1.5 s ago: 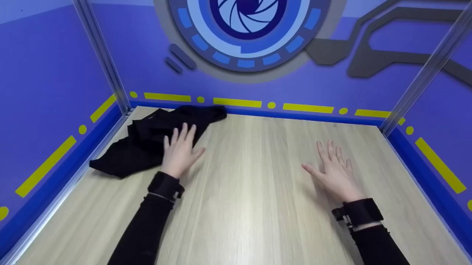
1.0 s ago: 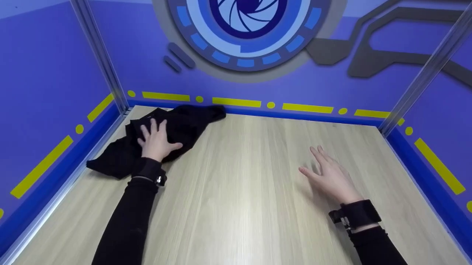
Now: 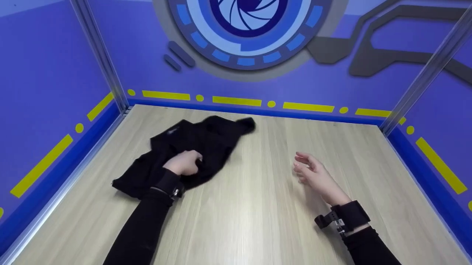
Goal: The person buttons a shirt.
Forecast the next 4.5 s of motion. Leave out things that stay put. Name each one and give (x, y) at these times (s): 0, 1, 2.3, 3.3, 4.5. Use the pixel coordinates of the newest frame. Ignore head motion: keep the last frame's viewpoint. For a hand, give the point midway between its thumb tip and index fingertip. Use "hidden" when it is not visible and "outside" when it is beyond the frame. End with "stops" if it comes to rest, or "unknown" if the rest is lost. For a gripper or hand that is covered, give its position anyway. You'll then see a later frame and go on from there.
black short-sleeved shirt: (186, 152) (241, 183) (264, 171) (268, 182) (258, 156)
left hand: (198, 170) (226, 193) (215, 172) (232, 173) (214, 151)
right hand: (298, 160) (284, 191) (303, 175) (307, 169) (283, 159)

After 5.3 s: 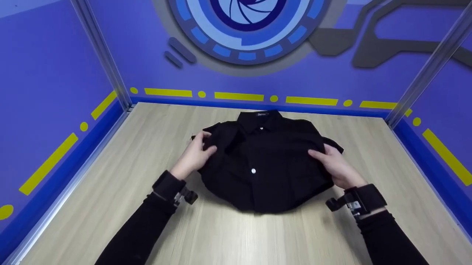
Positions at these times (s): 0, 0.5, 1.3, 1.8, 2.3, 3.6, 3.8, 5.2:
black short-sleeved shirt: (265, 160) (265, 180) (264, 185) (264, 185) (264, 184) (264, 182) stops
left hand: (216, 144) (219, 192) (217, 160) (213, 144) (210, 142) (201, 149) (201, 147) (221, 161)
right hand: (309, 153) (312, 192) (324, 171) (344, 143) (345, 143) (354, 157) (357, 148) (315, 165)

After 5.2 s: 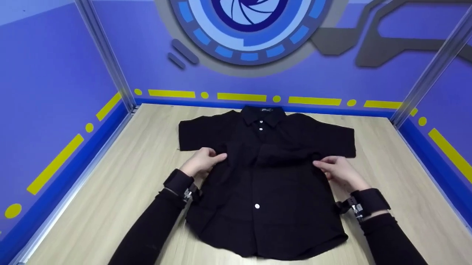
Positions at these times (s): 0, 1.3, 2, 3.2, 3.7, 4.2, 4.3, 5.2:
black short-sleeved shirt: (265, 180) (269, 183) (270, 184) (269, 184) (268, 169) (269, 177) (269, 178) (269, 172)
left hand: (223, 161) (216, 145) (217, 147) (209, 182) (206, 154) (214, 173) (213, 169) (217, 178)
right hand: (318, 166) (327, 160) (327, 163) (333, 192) (333, 165) (327, 192) (327, 189) (326, 184)

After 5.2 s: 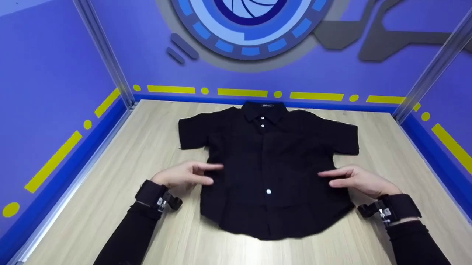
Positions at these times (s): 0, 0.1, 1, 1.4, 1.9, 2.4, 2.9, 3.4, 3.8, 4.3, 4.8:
black short-sleeved shirt: (271, 169) (270, 171) (270, 151) (271, 131) (270, 158) (270, 168) (270, 168) (270, 171) (269, 178) (268, 180) (270, 175)
left hand: (218, 175) (220, 182) (216, 152) (216, 122) (212, 189) (211, 183) (211, 165) (212, 159) (216, 158) (212, 158) (235, 153)
right hand: (329, 180) (329, 183) (331, 159) (342, 125) (345, 188) (338, 177) (328, 174) (329, 164) (325, 160) (321, 166) (310, 158)

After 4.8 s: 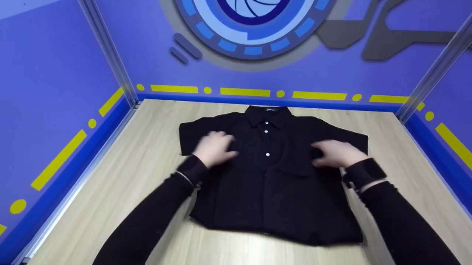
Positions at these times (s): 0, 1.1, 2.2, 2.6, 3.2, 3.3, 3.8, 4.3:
left hand: (238, 152) (280, 190) (275, 204) (268, 197) (208, 153) (208, 154) (207, 151) (212, 156)
right hand: (313, 158) (277, 154) (267, 151) (276, 148) (327, 159) (327, 159) (325, 156) (319, 161)

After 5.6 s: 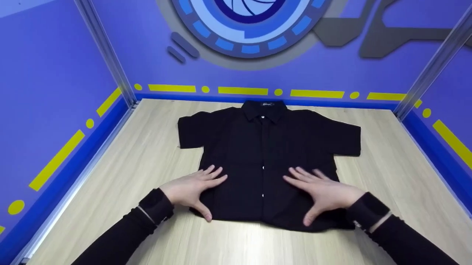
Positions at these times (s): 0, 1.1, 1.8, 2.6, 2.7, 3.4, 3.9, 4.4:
black short-sleeved shirt: (269, 165) (269, 165) (270, 169) (269, 178) (268, 181) (265, 186) stops
left hand: (221, 199) (206, 179) (200, 150) (233, 177) (231, 179) (258, 142) (262, 144) (261, 144)
right hand: (298, 201) (346, 172) (335, 161) (268, 144) stops

